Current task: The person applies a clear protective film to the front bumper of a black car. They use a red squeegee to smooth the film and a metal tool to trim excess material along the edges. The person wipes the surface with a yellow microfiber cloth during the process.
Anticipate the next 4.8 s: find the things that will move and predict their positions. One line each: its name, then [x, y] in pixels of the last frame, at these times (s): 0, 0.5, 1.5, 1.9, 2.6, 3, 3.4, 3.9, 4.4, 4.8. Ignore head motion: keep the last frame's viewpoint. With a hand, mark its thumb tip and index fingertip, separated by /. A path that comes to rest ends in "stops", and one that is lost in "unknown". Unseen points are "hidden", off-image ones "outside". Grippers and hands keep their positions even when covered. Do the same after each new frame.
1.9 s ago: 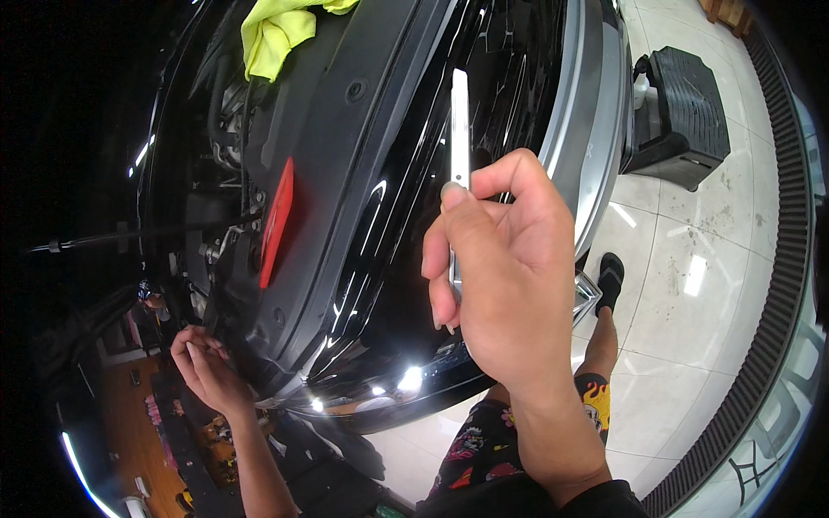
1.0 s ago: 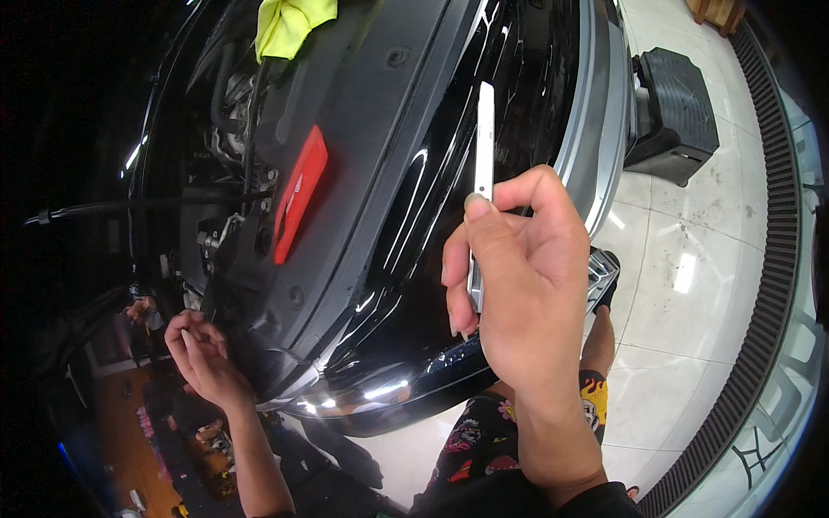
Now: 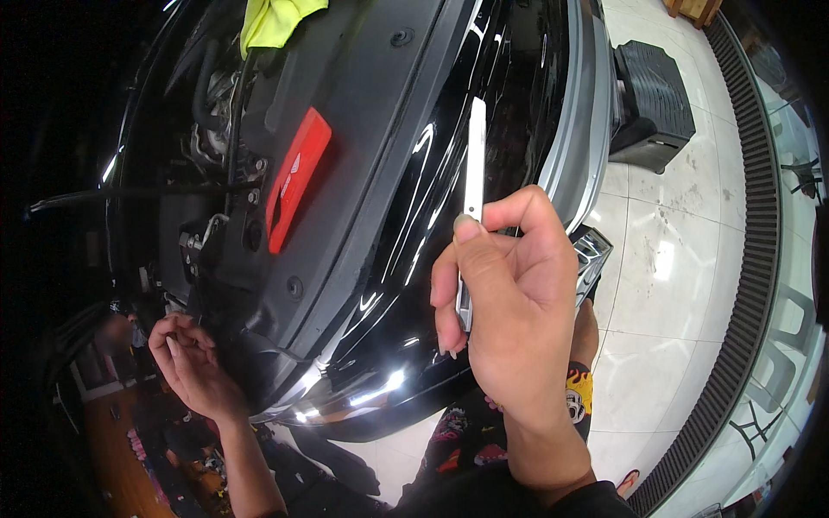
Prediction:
silver utility knife: [471, 212] [463, 234] [431, 239] [421, 248] [418, 281] [411, 291] [410, 306] [403, 323] [394, 340] [389, 348]
right hand: [465, 221]/[472, 230] [453, 245]/[465, 254] [416, 271]/[445, 268] [406, 284]/[436, 278] [403, 315]/[431, 310] [398, 322]/[422, 321] [394, 335]/[417, 335] [385, 350]/[407, 347] [377, 367]/[398, 364] [372, 374]/[392, 372]

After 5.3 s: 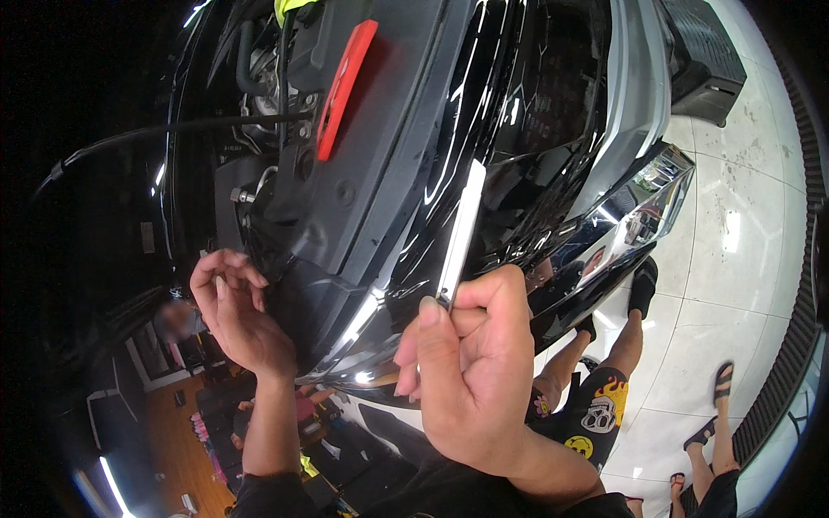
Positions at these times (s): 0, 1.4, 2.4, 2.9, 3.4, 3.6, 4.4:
silver utility knife: [448, 282] [423, 304] [401, 339] [391, 364] [398, 375] [398, 379] [387, 360]
left hand: [213, 284]/[222, 252] [212, 284]/[214, 248] [212, 286]/[214, 245] [212, 285]/[212, 247] [222, 276]/[221, 243] [227, 275]/[224, 245] [296, 354]/[288, 348]
right hand: [424, 314]/[446, 308] [399, 326]/[422, 325] [379, 360]/[401, 360] [376, 379]/[393, 378] [392, 380]/[401, 383] [398, 381]/[401, 387] [397, 351]/[383, 375]

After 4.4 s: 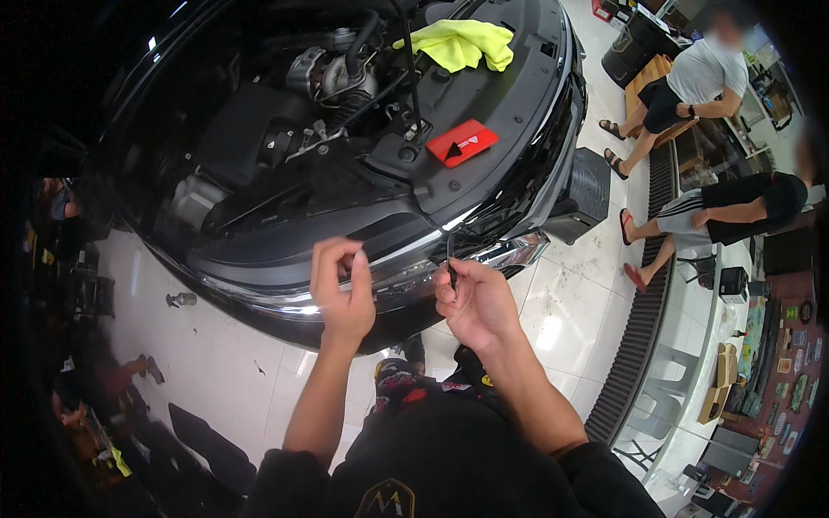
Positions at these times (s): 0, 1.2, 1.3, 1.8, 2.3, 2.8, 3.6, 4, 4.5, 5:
silver utility knife: [451, 262] [440, 214] [440, 213] [435, 218] [428, 200] [490, 156] [567, 83] [578, 44] [580, 12] [590, 60]
strip of black film: hidden hidden hidden hidden [440, 222] [459, 197] [530, 134] [540, 105] [558, 64] [557, 54]
left hand: [359, 256]/[357, 249] [443, 241]/[426, 235] [442, 239]/[426, 234] [442, 237]/[427, 233] [445, 233]/[433, 229] [442, 241]/[426, 234] [441, 242]/[432, 233] [539, 151]/[526, 130] [543, 114]/[532, 110] [557, 46]/[546, 49]
right hand: [456, 259]/[448, 268] [453, 224]/[448, 216] [453, 222]/[448, 217] [452, 221]/[448, 217] [445, 210]/[442, 202] [483, 173]/[486, 170] [550, 90]/[552, 92] [563, 51]/[566, 52] [567, 10]/[568, 12] [580, 66]/[578, 62]

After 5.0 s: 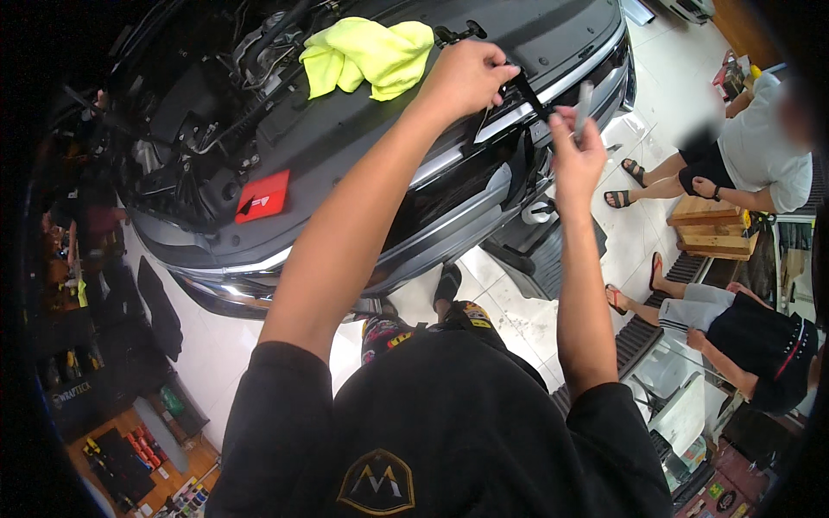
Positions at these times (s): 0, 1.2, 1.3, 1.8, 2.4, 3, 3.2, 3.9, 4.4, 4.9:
silver utility knife: [582, 114] [591, 82] [597, 82] [664, 124] [586, 299] [610, 391] [585, 377] [345, 113] [333, 127] [333, 127]
red squeegee: [262, 197] [262, 197] [262, 197] [262, 197] [262, 197] [262, 197] [262, 197] [262, 197] [254, 202] [576, 145]
strip of black film: [521, 85] [535, 86] [536, 82] [626, 143] [570, 318] hidden hidden hidden hidden hidden
left hand: [521, 73]/[508, 74] [408, 242]/[412, 248] [409, 250]/[412, 256] [422, 288]/[425, 284] [421, 319]/[427, 315] [341, 356]/[349, 352] [331, 364]/[339, 360] [336, 352]/[342, 341] [318, 331]/[322, 324] [229, 216]/[228, 206]
right hand: [554, 117]/[560, 109] [570, 80]/[566, 82] [576, 79]/[573, 80] [666, 136]/[654, 117] [583, 303]/[580, 308] [595, 396]/[597, 393] [585, 378]/[588, 375] [350, 127]/[344, 113] [291, 202]/[281, 187] [573, 129]/[570, 129]

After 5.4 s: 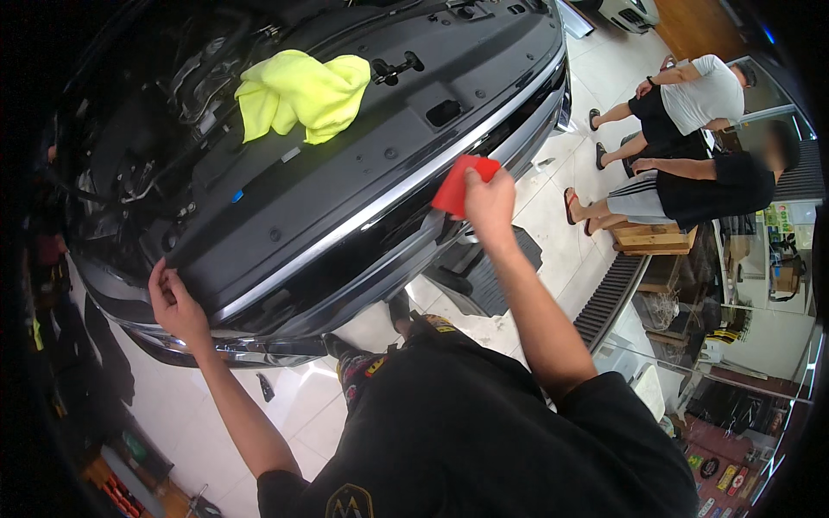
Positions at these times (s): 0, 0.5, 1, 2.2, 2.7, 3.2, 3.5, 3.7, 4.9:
red squeegee: [464, 186] [480, 176] [470, 192] [363, 273] [343, 284] [266, 320] [282, 317] [278, 319] [249, 343]
left hand: [169, 273]/[163, 259] [168, 275]/[161, 260] [167, 275]/[159, 261] [179, 268]/[169, 251] [151, 278]/[145, 258] [146, 279]/[139, 264] stops
right hand: [467, 168]/[468, 174] [484, 160]/[480, 162] [479, 173]/[474, 172] [367, 250]/[368, 246] [352, 263]/[348, 260] [275, 299]/[272, 299] [290, 299]/[290, 297] [281, 300]/[280, 300] [254, 326]/[255, 318]

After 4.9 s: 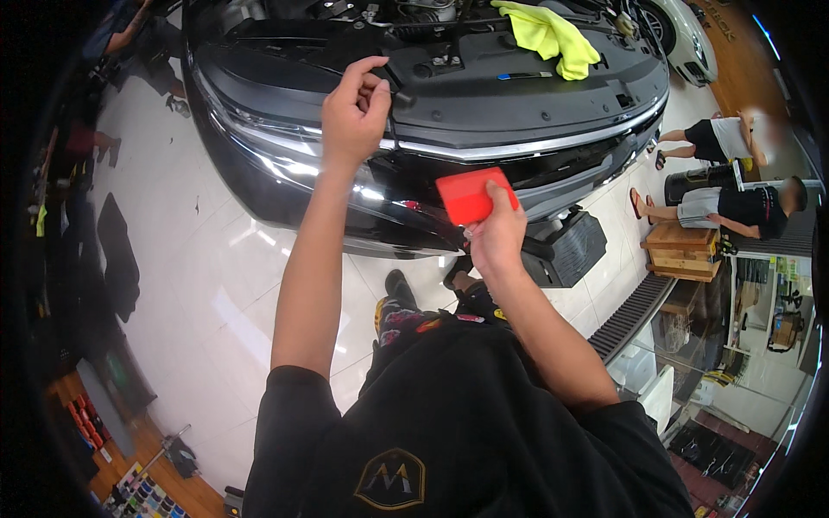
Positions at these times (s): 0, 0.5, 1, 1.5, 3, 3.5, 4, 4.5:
red squeegee: [475, 196] [411, 185] [422, 194] [387, 189] [492, 85] stops
yellow microfiber cloth: [551, 36] [551, 36] [551, 36] [551, 36] [545, 33] [736, 203] [634, 145] [586, 157]
left hand: [385, 84]/[384, 62] [382, 88]/[382, 65] [386, 87]/[385, 62] [385, 87]/[384, 64] [352, 88]/[352, 67] [319, 97]/[315, 79] [316, 93]/[310, 76] [343, 90]/[334, 66]
right hand: [489, 181]/[483, 178] [437, 171]/[425, 171] [431, 171]/[424, 175] [404, 167]/[395, 171] [557, 43]/[575, 28] [760, 183]/[755, 176] [624, 143]/[636, 126] [544, 179]/[568, 148]

